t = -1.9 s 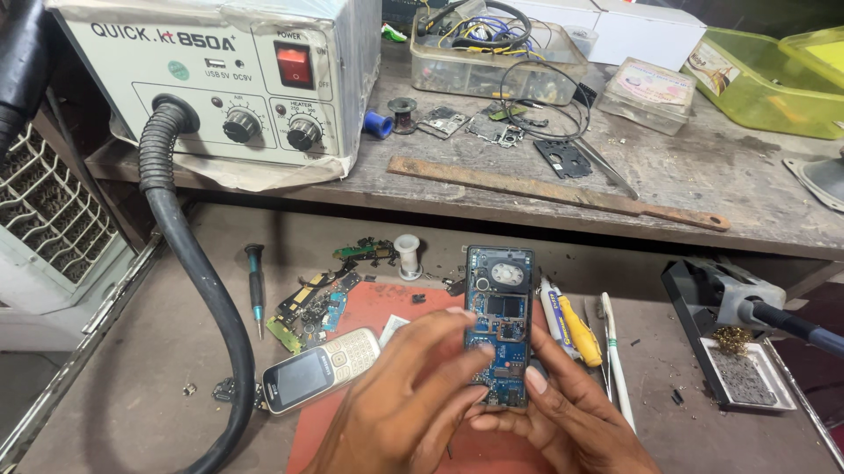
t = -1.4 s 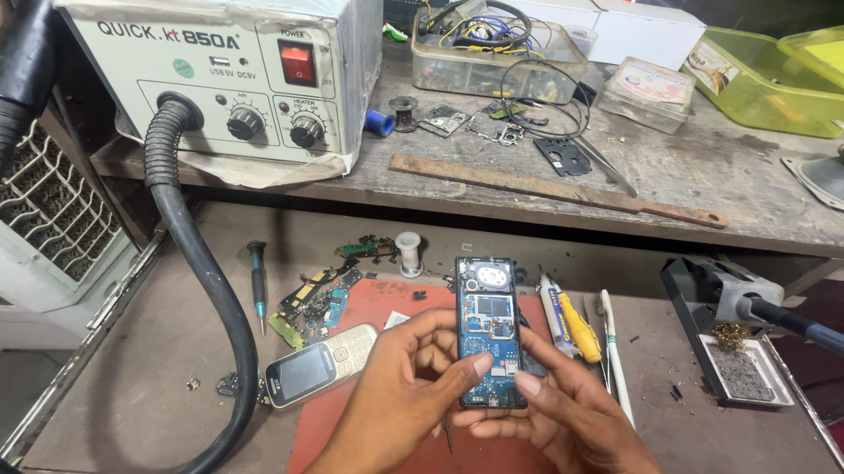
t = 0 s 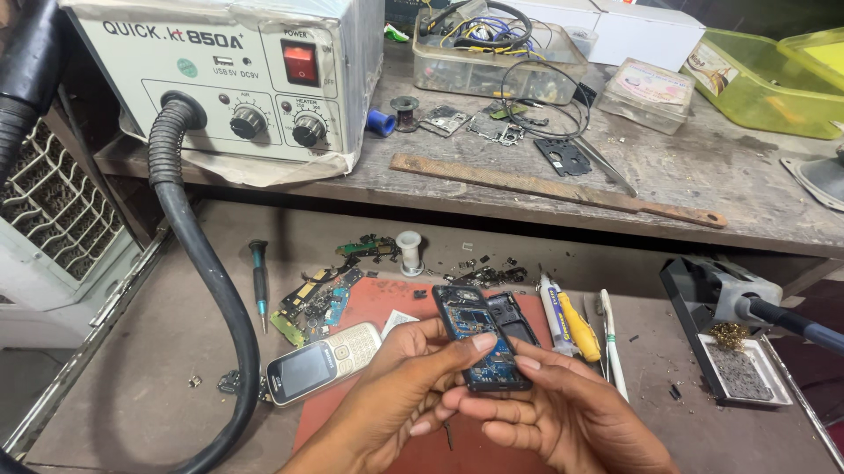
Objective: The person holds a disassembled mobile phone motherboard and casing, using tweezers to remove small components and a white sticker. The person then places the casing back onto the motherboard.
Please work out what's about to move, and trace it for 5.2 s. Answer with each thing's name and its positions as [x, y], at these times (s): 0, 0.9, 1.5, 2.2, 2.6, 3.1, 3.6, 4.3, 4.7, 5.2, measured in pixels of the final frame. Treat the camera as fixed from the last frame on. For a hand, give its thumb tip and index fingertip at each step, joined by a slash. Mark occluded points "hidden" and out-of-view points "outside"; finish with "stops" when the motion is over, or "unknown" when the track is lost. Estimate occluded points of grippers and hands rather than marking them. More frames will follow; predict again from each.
blue phone motherboard: [480, 342] [453, 342] [503, 353] [490, 345] [478, 343] [474, 341] [471, 339] [464, 332] [450, 326] [444, 325]
black phone front casing with keypad: [479, 338] [451, 334] [502, 345] [490, 337] [477, 335] [473, 332] [470, 330] [463, 323] [448, 317] [440, 317]
metal tweezers: [601, 348] [601, 348] [608, 365] [619, 330] [662, 371] [673, 363] [652, 414] [579, 422] [501, 417] [482, 418]
left hand: [486, 339]/[487, 348] [442, 333]/[461, 316] [490, 343]/[511, 320] [478, 338]/[496, 309] [462, 331]/[487, 307] [452, 318]/[484, 304] [444, 320]/[485, 320] [436, 316]/[471, 290] [422, 308]/[456, 281] [417, 299]/[460, 311]
right hand: [529, 361]/[487, 341] [585, 350]/[594, 338] [588, 385]/[613, 356] [613, 365]/[635, 372] [660, 346]/[673, 350] [637, 366]/[650, 366] [595, 417]/[595, 383] [545, 433]/[551, 421] [506, 454]/[500, 427] [479, 465]/[493, 425]

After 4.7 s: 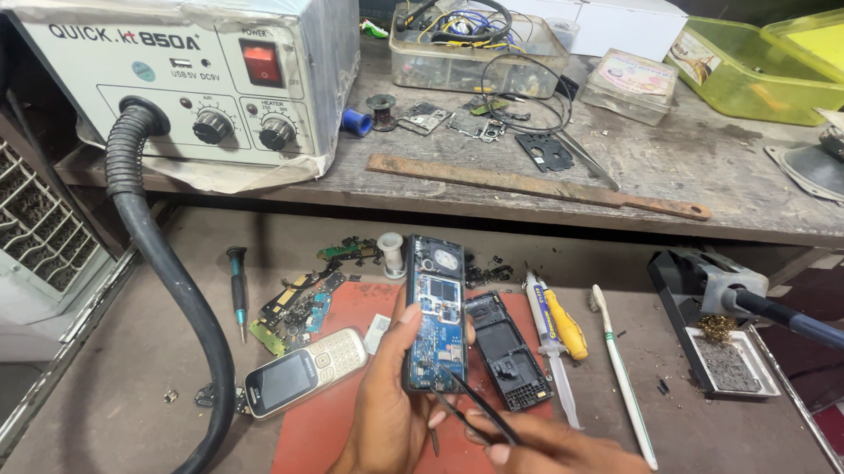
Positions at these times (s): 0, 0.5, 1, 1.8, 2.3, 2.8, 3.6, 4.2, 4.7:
blue phone motherboard: [437, 327] [431, 325] [430, 319] [423, 317] [428, 326] [433, 330] [436, 319] [438, 315] [454, 308]
black phone front casing with keypad: [435, 317] [427, 317] [426, 313] [415, 311] [424, 322] [429, 324] [420, 324] [421, 328] [436, 337]
metal tweezers: [488, 417] [467, 420] [533, 378] [466, 386] [537, 345] [563, 333] [592, 343] [503, 437] [557, 408]
left hand: [407, 310]/[443, 280] [402, 301]/[447, 311] [400, 293]/[443, 308] [396, 292]/[425, 298] [405, 299]/[432, 300] [402, 302]/[442, 305] [431, 313]/[438, 287] [433, 319]/[441, 291] [424, 322]/[433, 283]
right hand: [499, 452]/[493, 424] [471, 464]/[484, 424] [530, 387]/[522, 361] [465, 412]/[469, 397] [553, 358]/[531, 336] [521, 354]/[509, 329] [471, 388]/[476, 359] [471, 374]/[475, 363] [490, 357]/[497, 341]

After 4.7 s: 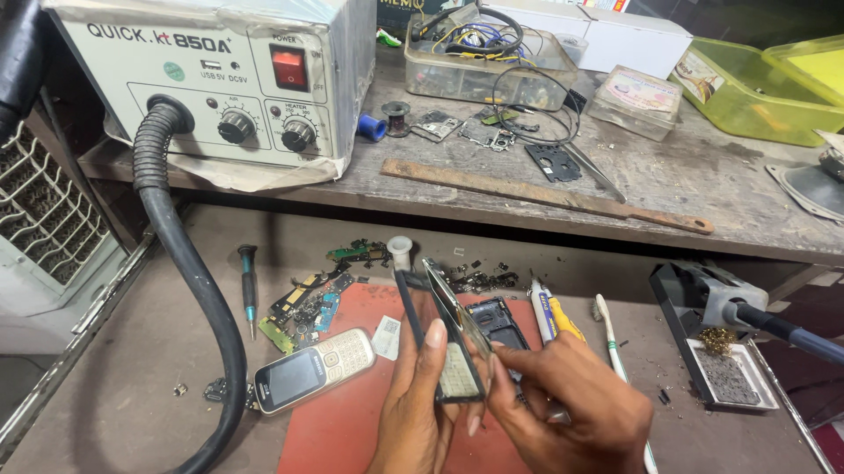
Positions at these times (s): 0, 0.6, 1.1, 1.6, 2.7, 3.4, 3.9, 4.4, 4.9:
blue phone motherboard: [458, 313] [448, 329] [441, 329] [447, 330] [449, 330] [452, 333] [455, 336] [453, 341] [452, 344]
metal tweezers: [558, 416] [590, 347] [585, 432] [552, 466] [582, 469] [599, 447] [600, 403] [572, 394] [569, 444]
left hand: [428, 327]/[436, 288] [424, 319]/[453, 302] [405, 311]/[447, 311] [412, 313]/[445, 312] [412, 312]/[453, 306] [415, 315]/[458, 308] [422, 316]/[461, 312] [423, 324]/[462, 314] [417, 328]/[458, 320]
right hand: [492, 363]/[500, 348] [482, 383]/[477, 361] [500, 387]/[525, 362] [489, 385]/[510, 366] [496, 381]/[502, 351] [503, 389]/[506, 349] [505, 378]/[500, 363] [490, 387]/[501, 358] [483, 406]/[484, 375]

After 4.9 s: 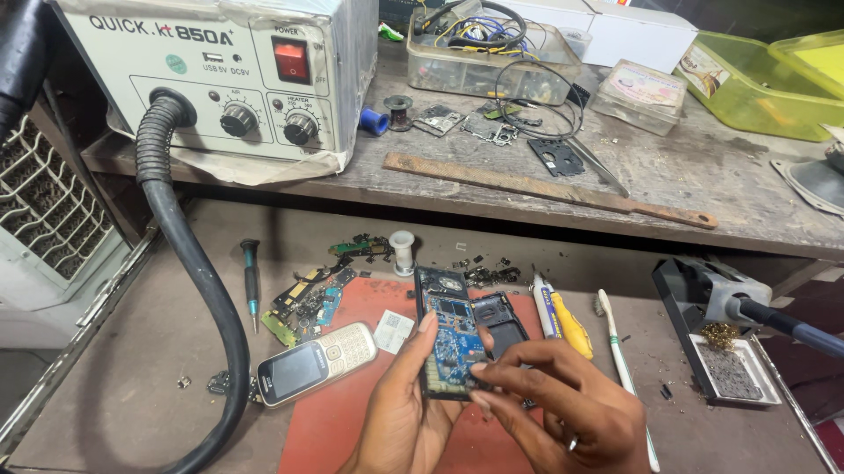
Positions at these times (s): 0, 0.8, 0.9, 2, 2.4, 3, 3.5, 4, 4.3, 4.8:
blue phone motherboard: [454, 338] [485, 307] [493, 308] [471, 319] [456, 338] [454, 343] [456, 346] [466, 341] stops
black phone front casing with keypad: [448, 338] [464, 351] [464, 351] [463, 349] [453, 343] [453, 342] [455, 341] [465, 335] stops
metal tweezers: [571, 438] [606, 407] [612, 400] [583, 422] [551, 451] [562, 417] [577, 397] [585, 390] [583, 389] [582, 396]
left hand: [419, 323]/[461, 315] [425, 323]/[488, 317] [424, 321]/[485, 317] [424, 313]/[488, 329] [416, 320]/[477, 333] [413, 320]/[474, 334] [420, 323]/[478, 329] [428, 323]/[491, 335] [429, 322]/[498, 345] [428, 326]/[492, 343]
right hand: [485, 400]/[486, 370] [536, 335]/[545, 309] [541, 331]/[550, 306] [516, 354]/[514, 326] [488, 394]/[481, 368] [480, 410]/[474, 373] [493, 409]/[503, 364] [498, 397]/[524, 353] [494, 404]/[522, 351] [493, 404]/[523, 357]

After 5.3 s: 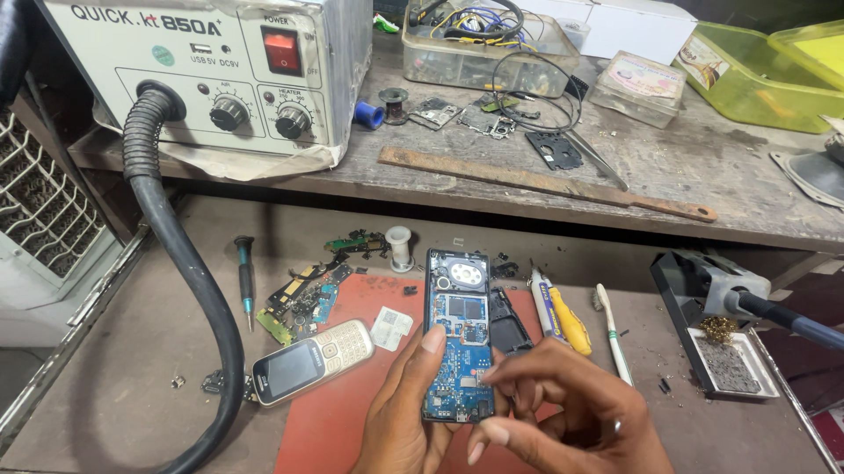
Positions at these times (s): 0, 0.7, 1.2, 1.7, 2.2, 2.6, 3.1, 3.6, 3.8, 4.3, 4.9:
metal tweezers: [609, 429] hidden hidden hidden hidden [577, 444] [575, 390] [567, 392] [568, 390] [564, 394] [579, 414]
left hand: [426, 333]/[474, 334] [434, 334]/[479, 327] [430, 328]/[474, 315] [428, 331]/[472, 307] [431, 334]/[471, 310] [427, 326]/[464, 318] [427, 324]/[466, 321] [444, 334]/[480, 329] [448, 341]/[481, 333] [457, 347]/[483, 337] [456, 354]/[483, 327]
right hand: [493, 430]/[495, 379] [492, 428]/[484, 413] [491, 424]/[493, 415] [494, 424]/[498, 408] [492, 418]/[491, 404] [490, 421]/[493, 365] [498, 396]/[495, 343] [493, 379]/[489, 355] [493, 375]/[489, 349] [492, 372]/[492, 353] [502, 404]/[495, 354]

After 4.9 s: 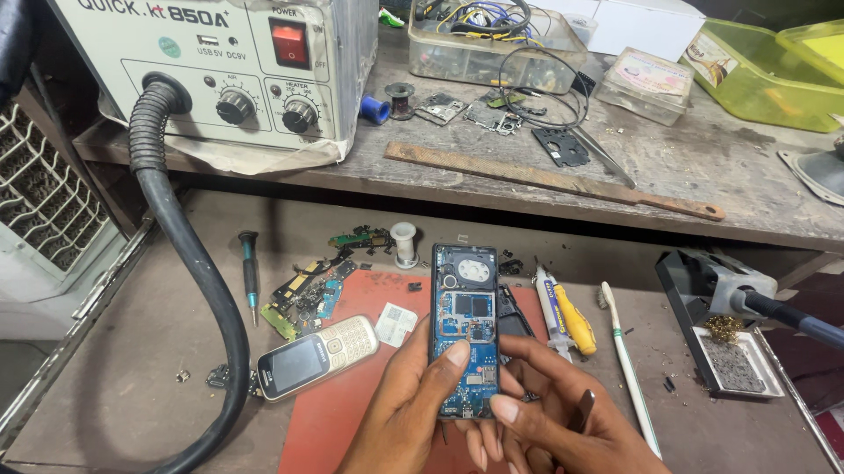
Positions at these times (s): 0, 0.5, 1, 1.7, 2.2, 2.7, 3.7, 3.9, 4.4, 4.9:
blue phone motherboard: [470, 340] [468, 334] [470, 332] [469, 335] [468, 330] [468, 329] [491, 330] [490, 333] [492, 326] [497, 326]
black phone front casing with keypad: [467, 332] [466, 326] [469, 324] [467, 327] [467, 321] [467, 322] [490, 325] [488, 328] [490, 318] [496, 318]
metal tweezers: [582, 412] [596, 415] [586, 414] [586, 413] [587, 400] [578, 399] [588, 384] [590, 384] [595, 389] [591, 391]
left hand: [459, 351]/[486, 324] [471, 381]/[476, 308] [482, 382]/[484, 330] [479, 377]/[482, 329] [467, 370]/[483, 307] [466, 346]/[488, 318] [482, 346]/[498, 338] [479, 360]/[491, 335] [485, 363]/[482, 312] [490, 369]/[487, 305]
right hand: [505, 401]/[497, 351] [516, 397]/[511, 347] [508, 390]/[499, 355] [506, 394]/[500, 360] [514, 385]/[502, 348] [519, 366]/[511, 352] [535, 354]/[519, 358] [536, 363]/[522, 359] [530, 371]/[519, 351] [528, 368]/[518, 345]

